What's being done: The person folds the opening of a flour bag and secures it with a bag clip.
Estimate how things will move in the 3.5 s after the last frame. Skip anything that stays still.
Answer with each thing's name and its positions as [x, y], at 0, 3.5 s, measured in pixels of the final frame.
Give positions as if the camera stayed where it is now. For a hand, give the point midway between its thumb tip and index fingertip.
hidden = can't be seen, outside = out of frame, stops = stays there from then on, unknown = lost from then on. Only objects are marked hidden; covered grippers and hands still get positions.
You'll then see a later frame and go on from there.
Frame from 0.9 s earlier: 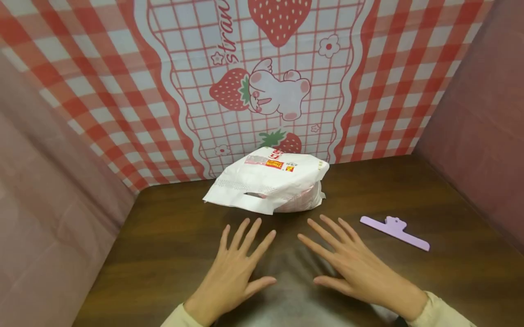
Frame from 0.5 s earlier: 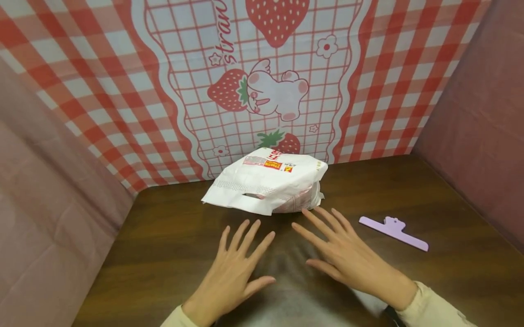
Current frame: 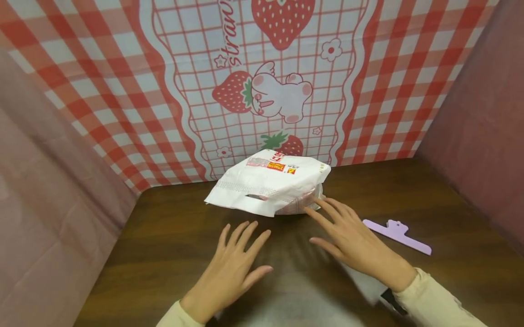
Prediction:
white flour bag with red print: [273, 183] [275, 198]
right hand: [312, 224] [316, 205]

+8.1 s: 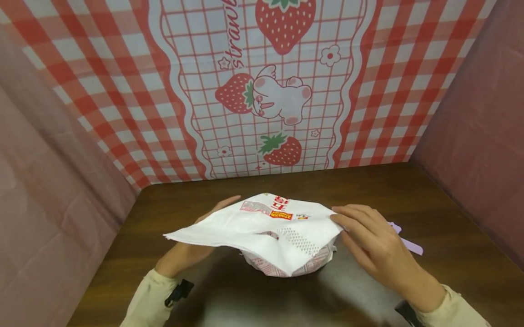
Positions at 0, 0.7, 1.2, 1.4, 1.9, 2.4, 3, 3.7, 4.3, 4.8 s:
white flour bag with red print: [273, 233] [275, 232] [279, 226] [278, 225] [278, 221] [279, 219] [284, 205] [284, 210] [286, 216] [289, 217]
left hand: [239, 210] [245, 218] [249, 220] [251, 214] [241, 206] [232, 203] [237, 182] [223, 173] [234, 186] [256, 208]
right hand: [339, 226] [326, 207] [332, 202] [333, 203] [336, 201] [339, 199] [344, 194] [343, 199] stops

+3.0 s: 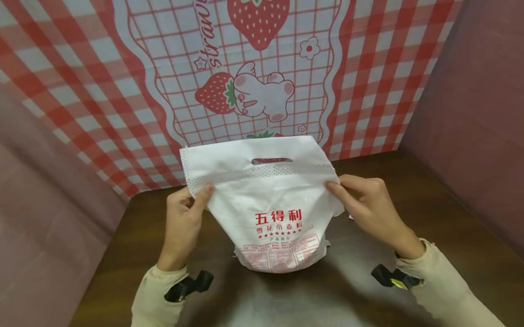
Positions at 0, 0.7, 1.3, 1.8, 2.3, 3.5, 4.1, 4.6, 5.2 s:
white flour bag with red print: [271, 205] [270, 211] [271, 217] [273, 218] [280, 220] [274, 227] stops
left hand: [221, 185] [204, 178] [212, 192] [234, 214] [284, 210] [264, 191] [267, 197] [278, 207] [266, 201]
right hand: [331, 189] [330, 194] [330, 194] [329, 194] [329, 195] [327, 202] [330, 195] [322, 200] [334, 206]

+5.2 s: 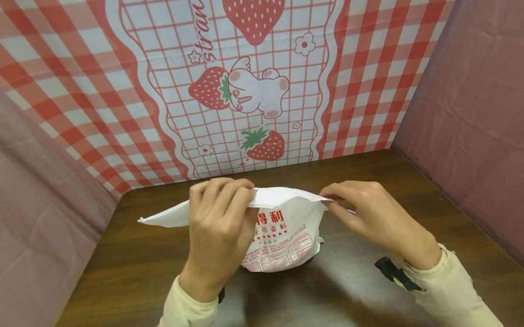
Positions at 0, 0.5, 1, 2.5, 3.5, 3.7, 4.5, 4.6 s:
left hand: [259, 196] [257, 195] [257, 196] [240, 197] [247, 201] [254, 199] [259, 206] [259, 207]
right hand: [328, 202] [326, 200] [329, 204] [330, 209] [326, 214] [324, 216] [310, 204] [308, 205]

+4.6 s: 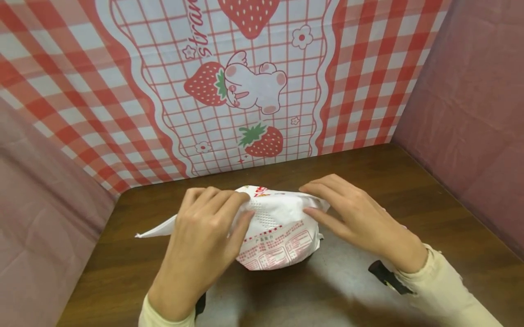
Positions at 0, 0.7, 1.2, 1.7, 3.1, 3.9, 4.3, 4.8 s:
left hand: [256, 205] [253, 210] [251, 209] [250, 207] [259, 215] stops
right hand: [307, 202] [309, 207] [315, 207] [315, 206] [266, 211] [268, 213] [272, 210] [276, 209]

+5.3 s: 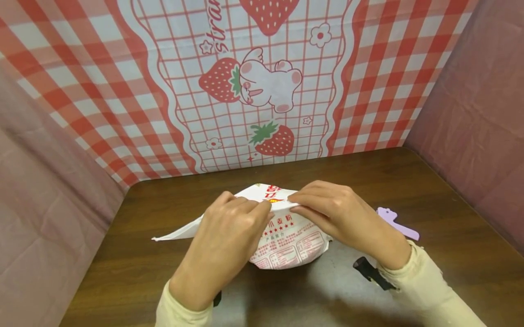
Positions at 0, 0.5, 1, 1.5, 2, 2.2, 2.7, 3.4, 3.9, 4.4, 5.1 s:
left hand: [272, 218] [272, 217] [271, 215] [268, 216] [268, 215] [268, 215] [267, 214] [267, 213] [258, 214] stops
right hand: [295, 208] [301, 208] [306, 207] [311, 207] [317, 206] [319, 205] [322, 207] [327, 207] [328, 206] stops

